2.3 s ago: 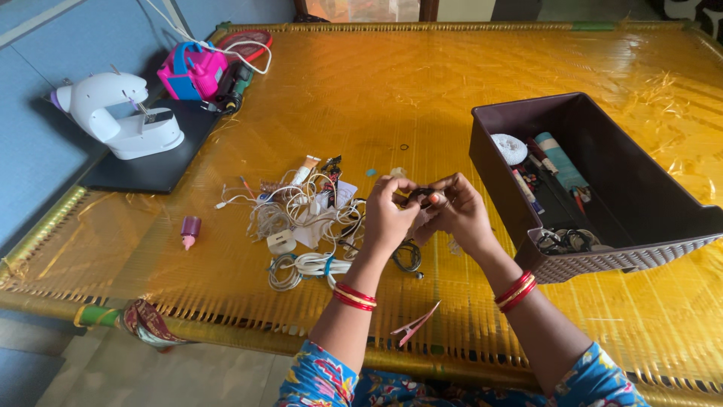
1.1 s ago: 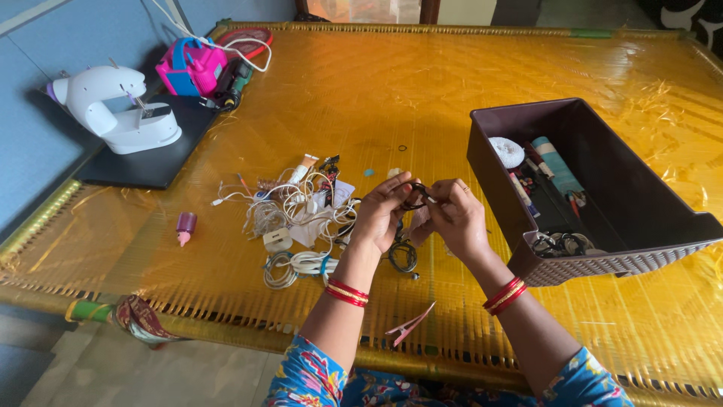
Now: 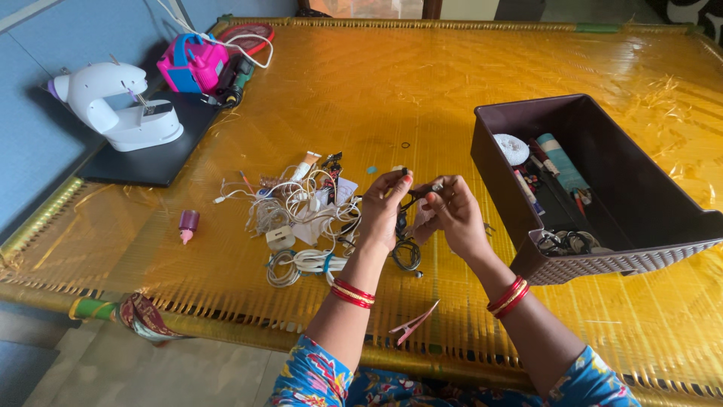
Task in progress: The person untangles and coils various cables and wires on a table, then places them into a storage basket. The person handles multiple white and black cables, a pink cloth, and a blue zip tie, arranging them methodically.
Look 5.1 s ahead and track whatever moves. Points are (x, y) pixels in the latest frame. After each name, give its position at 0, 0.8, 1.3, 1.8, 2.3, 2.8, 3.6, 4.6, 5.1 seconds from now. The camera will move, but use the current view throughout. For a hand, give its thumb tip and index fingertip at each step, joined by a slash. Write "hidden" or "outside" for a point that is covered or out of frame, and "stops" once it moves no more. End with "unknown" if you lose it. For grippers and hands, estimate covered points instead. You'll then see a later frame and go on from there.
short black USB cable: (416, 192) (420, 194) (419, 196) (420, 192) (420, 199) (419, 198) (421, 197) (434, 186) (512, 161)
left hand: (408, 179)/(407, 173) (414, 190)/(413, 178) (415, 194)/(409, 168) (413, 188)/(407, 166) (417, 192)/(421, 190) (418, 191)/(419, 192) (414, 188)/(416, 180) (421, 194)/(425, 189) (415, 182)/(417, 177)
right hand: (431, 195)/(433, 187) (431, 193)/(437, 186) (429, 197)/(431, 189) (432, 194)/(441, 185) (435, 194)/(436, 182) (435, 195)/(434, 185) (430, 206)/(433, 179) (441, 197)/(445, 175) (522, 171)/(523, 149)

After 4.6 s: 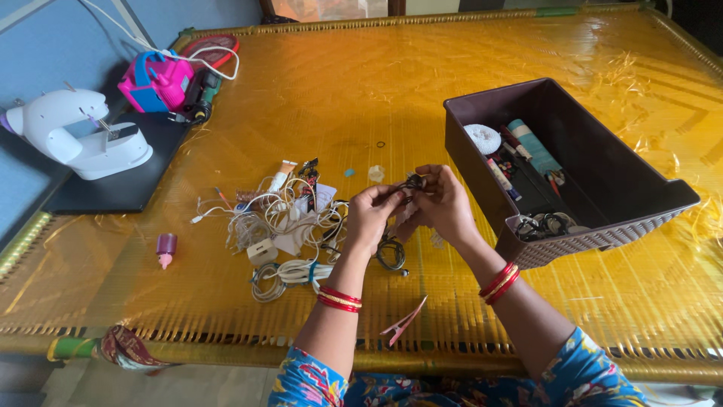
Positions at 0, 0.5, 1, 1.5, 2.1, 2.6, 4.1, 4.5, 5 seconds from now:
short black USB cable: (412, 183) (484, 152) (549, 213) (542, 226) stops
thick white cable: (305, 271) (305, 271) (305, 271) (305, 271) (305, 271) (305, 271) (360, 210) (367, 209) (358, 206)
blue tie strip: (312, 272) (312, 272) (312, 272) (312, 272) hidden hidden (356, 212) (370, 220) (372, 209)
left hand: (398, 193)/(401, 188) (390, 182)/(392, 177) (405, 189)/(404, 185) (371, 178)/(373, 175) (310, 185)/(315, 184) (265, 180)/(269, 176) (349, 181)/(362, 182) (367, 189)/(369, 176) (350, 184)/(366, 187)
right hand: (417, 194)/(419, 172) (492, 161)/(490, 140) (554, 208)/(544, 200) (541, 201)/(535, 197) (363, 254)/(363, 249) (328, 253)/(334, 246) (393, 188)/(383, 200) (376, 204)/(380, 204) (411, 174)/(405, 183)

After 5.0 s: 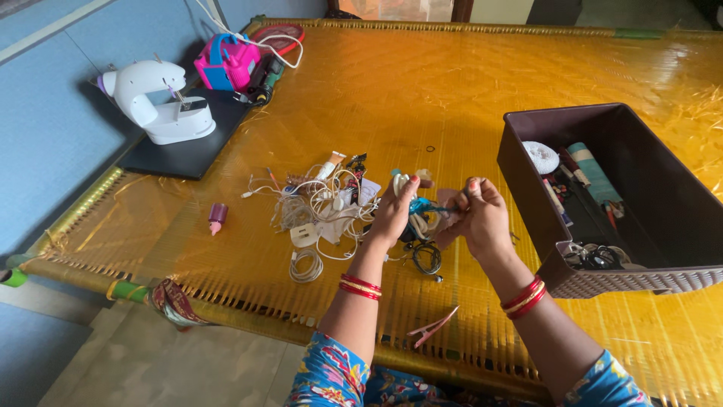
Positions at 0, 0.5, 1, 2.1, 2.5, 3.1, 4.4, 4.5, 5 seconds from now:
thick white cable: (409, 201) (403, 192) (404, 187) (409, 185) (416, 190) (418, 193) (452, 194) (450, 199) (429, 201)
blue tie strip: (425, 206) (417, 208) (416, 210) (422, 208) (423, 216) (447, 220) (457, 211) (460, 214) (429, 201)
left hand: (410, 177)/(424, 183) (408, 175)/(419, 173) (410, 177)/(407, 161) (412, 179)/(413, 165) (422, 185)/(421, 169) (435, 190)/(433, 176) (449, 204)/(451, 195) (451, 210)/(449, 204) (424, 178)/(429, 191)
right hand: (474, 176)/(466, 184) (417, 216)/(423, 194) (433, 208)/(435, 200) (449, 191)/(433, 206) (429, 208)/(437, 210) (443, 198)/(447, 191) (472, 190)/(452, 197) (468, 189)/(452, 195) (452, 197)/(441, 202)

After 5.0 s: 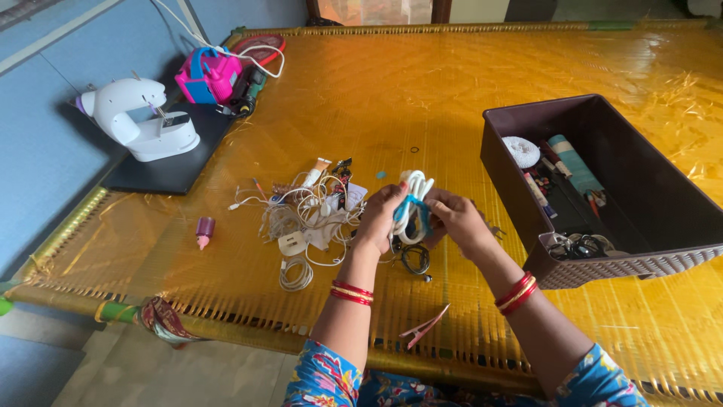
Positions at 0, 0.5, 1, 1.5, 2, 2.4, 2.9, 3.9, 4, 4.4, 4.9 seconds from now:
thick white cable: (412, 207) (417, 221) (409, 222) (421, 226) (414, 219) (417, 215) (415, 219) (420, 214) (420, 211) (416, 205) (422, 211)
blue tie strip: (411, 207) (413, 209) (410, 206) (432, 214) (418, 200) (421, 202) (421, 204) (424, 206) (426, 205) (412, 200) (413, 204)
left hand: (403, 185)/(410, 198) (420, 203)/(419, 206) (406, 191)/(406, 208) (430, 219)/(421, 219) (411, 211)/(410, 202) (410, 203)/(403, 200) (413, 204)/(414, 192) (408, 202)/(406, 193) (405, 199)/(401, 193) (405, 193)/(394, 189) (411, 194)/(407, 194)
right hand: (432, 202)/(423, 208) (428, 206)/(432, 200) (420, 217)/(425, 205) (453, 189)/(455, 186) (424, 213)/(427, 204) (442, 202)/(440, 203) (424, 213)/(427, 204) (439, 199)/(440, 199) (441, 196)/(444, 194) (461, 197)/(459, 184) (425, 212)/(426, 205)

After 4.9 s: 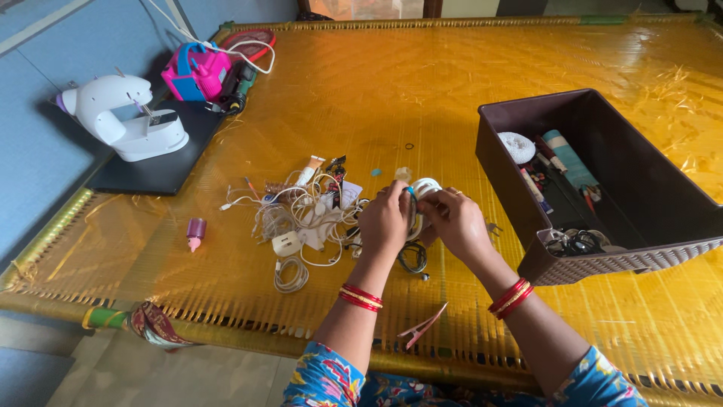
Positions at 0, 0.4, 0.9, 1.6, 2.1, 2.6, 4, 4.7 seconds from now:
thick white cable: (420, 207) (419, 208) (419, 209) (427, 210) (423, 228) (423, 220) stops
blue tie strip: (411, 200) (411, 206) (416, 204) (424, 212) (425, 210) (417, 200) (422, 204) (427, 210)
left hand: (409, 190)/(404, 189) (402, 190)/(398, 199) (407, 193)/(402, 189) (436, 225)/(424, 203) (425, 220)/(420, 201) (418, 208)/(414, 193) (425, 209)/(421, 197) (416, 205)/(410, 204)
right hand: (423, 208)/(424, 201) (428, 212)/(428, 210) (431, 209)/(433, 203) (434, 203)/(437, 196) (459, 191)/(443, 197) (427, 211)/(430, 202) (435, 203)/(439, 196) (448, 200)/(444, 192)

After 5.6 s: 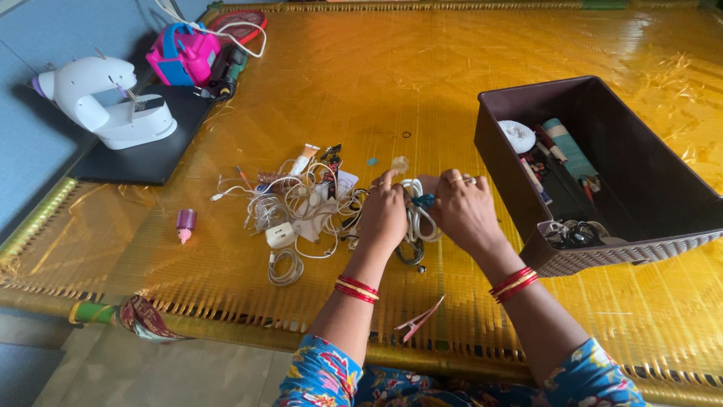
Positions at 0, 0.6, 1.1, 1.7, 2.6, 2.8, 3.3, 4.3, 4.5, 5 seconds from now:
thick white cable: (420, 213) (416, 212) (422, 214) (416, 216) (411, 217) (411, 217) (420, 228) (409, 203) (430, 189) (433, 191)
blue tie strip: (423, 201) (417, 204) (435, 194) (415, 196) (357, 218) (348, 239) (267, 252) stops
pink cloth: (430, 187) (430, 187) (430, 187) (430, 187) (430, 187) (441, 200) (489, 220) (624, 234) (672, 171) (403, 34)
left hand: (397, 199)/(397, 190) (399, 208)/(401, 190) (404, 213)/(403, 196) (405, 189)/(402, 186) (316, 169)/(319, 163) (299, 180)/(291, 177) (380, 226)/(402, 215) (393, 90)/(386, 90) (415, 111)/(411, 121) (422, 114)/(421, 106)
right hand: (432, 203)/(443, 188) (425, 211)/(419, 187) (458, 184)/(458, 176) (420, 211)/(433, 194) (448, 188)/(460, 175) (443, 198)/(461, 185) (483, 167)/(493, 177) (551, 142)/(518, 139) (537, 110)/(502, 102) (445, 107)/(448, 104)

